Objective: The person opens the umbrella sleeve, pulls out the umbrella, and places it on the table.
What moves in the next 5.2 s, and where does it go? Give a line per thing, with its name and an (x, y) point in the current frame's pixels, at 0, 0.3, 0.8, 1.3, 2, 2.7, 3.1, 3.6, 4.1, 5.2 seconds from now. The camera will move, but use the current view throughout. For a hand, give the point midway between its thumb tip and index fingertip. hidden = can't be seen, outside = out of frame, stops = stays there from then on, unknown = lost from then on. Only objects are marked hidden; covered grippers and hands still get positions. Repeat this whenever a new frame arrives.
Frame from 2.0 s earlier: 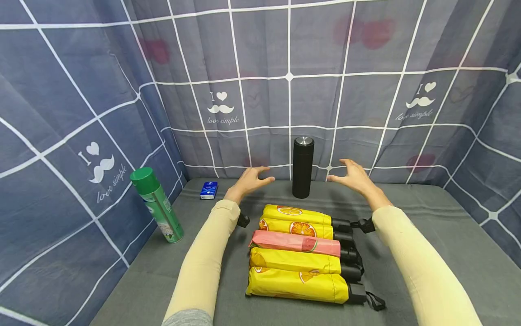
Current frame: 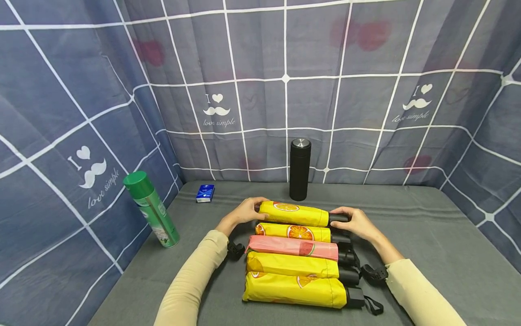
yellow lemon-print umbrella sleeve: (294, 214) (294, 203) (295, 198) (289, 194) (278, 197) (269, 202) (261, 208) stops
black and yellow folded umbrella: (337, 218) (339, 207) (343, 201) (342, 196) (340, 199) (344, 207) (347, 211) (346, 212) (345, 214) (344, 217)
left hand: (268, 211) (267, 200) (266, 195) (259, 192) (247, 194) (239, 198) (234, 200) (231, 201) (233, 201) (258, 214)
right hand: (330, 220) (331, 209) (334, 202) (338, 196) (351, 200) (368, 210) (374, 214) (373, 215) (371, 219) (354, 212)

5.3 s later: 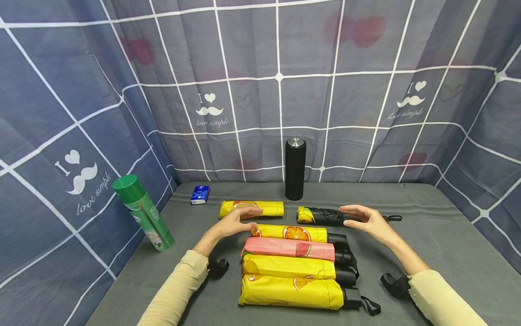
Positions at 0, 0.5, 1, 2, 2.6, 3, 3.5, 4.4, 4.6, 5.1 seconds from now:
yellow orange-print umbrella sleeve: (290, 233) (290, 233) (290, 233) (288, 213) (283, 209) (272, 211) (261, 211) (251, 218) (250, 221) (249, 222)
black and yellow folded umbrella: (337, 238) (337, 238) (337, 237) (338, 217) (340, 212) (341, 215) (342, 216) (345, 222) (345, 225) (346, 227)
left hand: (257, 220) (261, 232) (262, 232) (257, 209) (252, 206) (241, 209) (230, 210) (220, 213) (220, 215) (222, 218)
right hand: (344, 216) (330, 236) (330, 240) (331, 218) (341, 212) (353, 214) (367, 217) (380, 225) stops

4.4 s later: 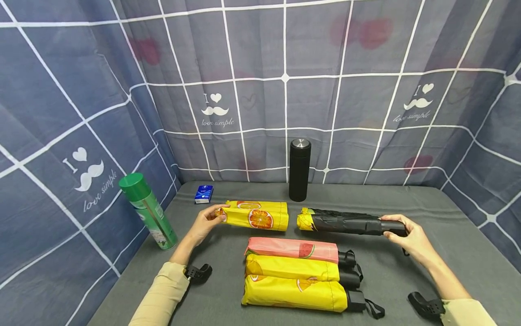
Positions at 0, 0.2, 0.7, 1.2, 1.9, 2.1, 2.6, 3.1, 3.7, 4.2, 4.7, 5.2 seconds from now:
black and yellow folded umbrella: (350, 225) (350, 227) (351, 229) (351, 231) (349, 236) stops
pink watermelon-print umbrella sleeve: (292, 248) (292, 248) (292, 248) (292, 248) (292, 248) (292, 248) (292, 248) (292, 248) (292, 248) (293, 248) (294, 239) (293, 229)
black and pink folded umbrella: (347, 257) (347, 257) (347, 257) (347, 257) (347, 257) (347, 257) (347, 257) (347, 257) (346, 258) (346, 257) (348, 244) (350, 234)
left hand: (224, 213) (224, 215) (226, 218) (227, 221) (222, 219) (218, 215) (246, 230) (255, 243) (258, 248) (261, 247) (261, 235) (257, 226)
right hand: (385, 228) (384, 229) (383, 231) (381, 234) (384, 235) (388, 230) (358, 239) (344, 255) (343, 260) (341, 259) (344, 245) (346, 234)

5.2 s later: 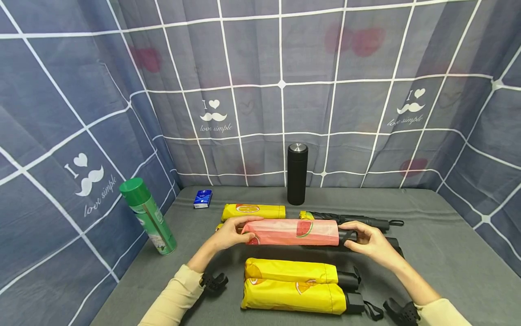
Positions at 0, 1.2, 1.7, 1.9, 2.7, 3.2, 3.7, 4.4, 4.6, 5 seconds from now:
pink watermelon-print umbrella sleeve: (291, 232) (285, 227) (270, 230) (263, 230) (249, 239) (249, 235) (247, 232) (248, 238) stops
black and pink folded umbrella: (347, 236) (353, 232) (355, 238) (356, 237) (351, 250) (350, 253) (349, 246) (345, 256) stops
left hand: (256, 229) (245, 221) (231, 227) (226, 227) (216, 235) (218, 230) (218, 228) (219, 229) (224, 229) (253, 251)
right hand: (343, 236) (360, 233) (379, 238) (388, 238) (397, 249) (391, 254) (388, 247) (394, 249) (397, 243) (357, 257)

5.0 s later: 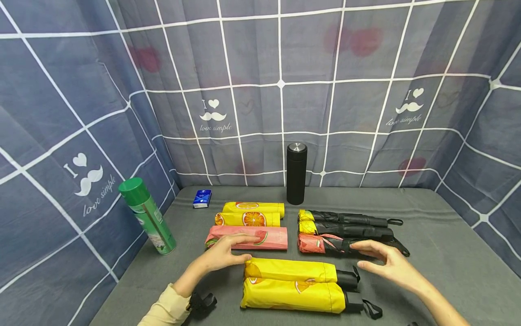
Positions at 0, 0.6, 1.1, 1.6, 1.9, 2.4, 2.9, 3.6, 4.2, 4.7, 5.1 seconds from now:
yellow fruit-print umbrella sleeve: (291, 270) (291, 270) (291, 270) (291, 271) (289, 259) (286, 242) (287, 234) (263, 236) (259, 242) (248, 251) (246, 258)
black and yellow folded umbrella: (347, 279) (347, 279) (347, 279) (345, 278) (345, 261) (345, 243) (349, 236) (349, 239) (362, 253) (361, 259) (362, 266)
left hand: (252, 250) (259, 269) (259, 272) (261, 272) (258, 260) (253, 245) (250, 235) (227, 233) (218, 236) (216, 242) (213, 248)
right hand: (357, 256) (344, 277) (344, 280) (343, 282) (341, 265) (341, 245) (343, 235) (370, 241) (401, 256) (407, 264) (405, 266)

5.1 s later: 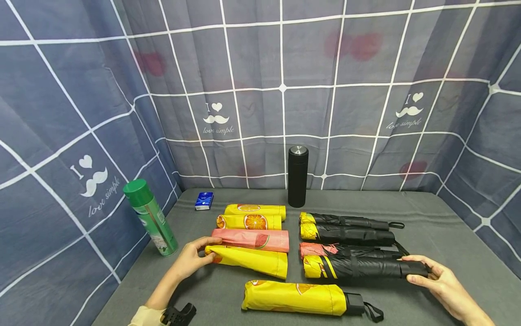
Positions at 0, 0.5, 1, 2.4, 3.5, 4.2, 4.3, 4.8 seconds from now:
black and yellow folded umbrella: (364, 267) (363, 270) (362, 269) (358, 284) stops
yellow fruit-print umbrella sleeve: (294, 297) (294, 297) (294, 297) (293, 295) (290, 266) (291, 266) (288, 266) (282, 275)
black folded umbrella: (355, 304) (355, 304) (355, 304) (355, 304) (356, 269) (361, 266) (363, 266) (368, 279)
left hand: (214, 250) (220, 251) (253, 282) (263, 295) (255, 269) (255, 267) (253, 268) (241, 274)
right hand: (407, 269) (404, 271) (400, 272) (405, 261) (348, 272) (359, 266) (363, 267) (380, 277)

